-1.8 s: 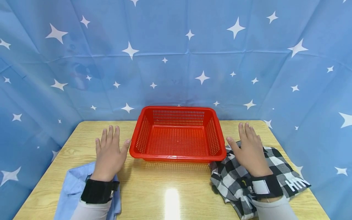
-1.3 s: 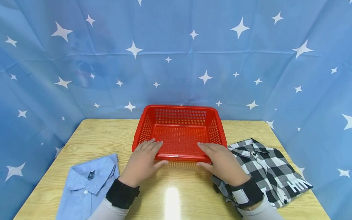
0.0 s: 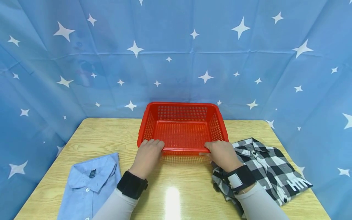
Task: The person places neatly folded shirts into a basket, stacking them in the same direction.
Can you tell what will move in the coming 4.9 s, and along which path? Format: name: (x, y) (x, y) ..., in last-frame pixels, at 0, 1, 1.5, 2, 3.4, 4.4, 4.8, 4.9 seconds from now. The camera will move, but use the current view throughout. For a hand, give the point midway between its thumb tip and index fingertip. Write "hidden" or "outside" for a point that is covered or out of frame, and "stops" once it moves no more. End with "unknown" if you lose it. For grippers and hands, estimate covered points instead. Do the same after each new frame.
folded light blue shirt: (90, 190) (95, 192) (101, 192) (126, 194) (180, 189) (178, 191) stops
left hand: (162, 150) (107, 176) (114, 178) (139, 184) (193, 182) (163, 171) (166, 182) (166, 183)
right hand: (203, 154) (202, 152) (202, 152) (202, 151) (201, 151) (204, 172) (196, 177) (195, 178)

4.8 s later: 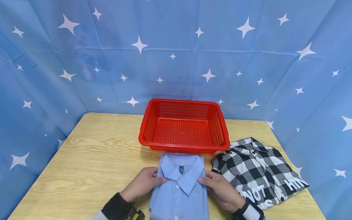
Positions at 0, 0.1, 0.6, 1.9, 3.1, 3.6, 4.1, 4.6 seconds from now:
folded light blue shirt: (180, 188) (180, 189) (185, 189) (186, 126) (185, 128) stops
black and white checkered shirt: (258, 172) (258, 172) (258, 172) (258, 172) (258, 172) (258, 172) (254, 174) (253, 182)
left hand: (166, 178) (166, 179) (170, 175) (173, 111) (184, 138) (167, 149) (162, 146) (163, 147)
right hand: (196, 174) (195, 175) (201, 174) (198, 118) (191, 133) (235, 138) (249, 165) (246, 172)

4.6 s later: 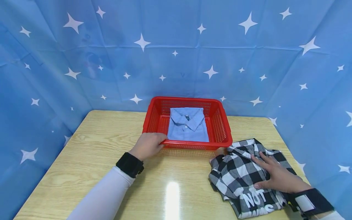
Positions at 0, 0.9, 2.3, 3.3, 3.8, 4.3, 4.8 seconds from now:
black and white checkered shirt: (254, 177) (219, 194) (193, 190) (198, 192) (198, 192) (197, 191) (201, 174)
left hand: (166, 144) (166, 144) (170, 142) (164, 169) (164, 173) (166, 168) (159, 143)
right hand: (248, 169) (222, 185) (197, 176) (224, 173) (221, 175) (222, 177) (236, 159)

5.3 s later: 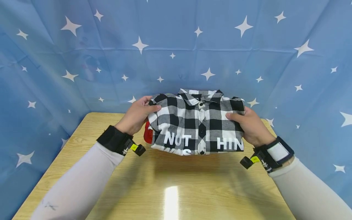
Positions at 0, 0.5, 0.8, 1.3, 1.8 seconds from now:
black and white checkered shirt: (197, 123) (192, 120) (189, 121) stops
left hand: (156, 102) (158, 100) (159, 103) (173, 127) (173, 133)
right hand: (225, 112) (214, 108) (212, 113) (201, 122) (198, 128)

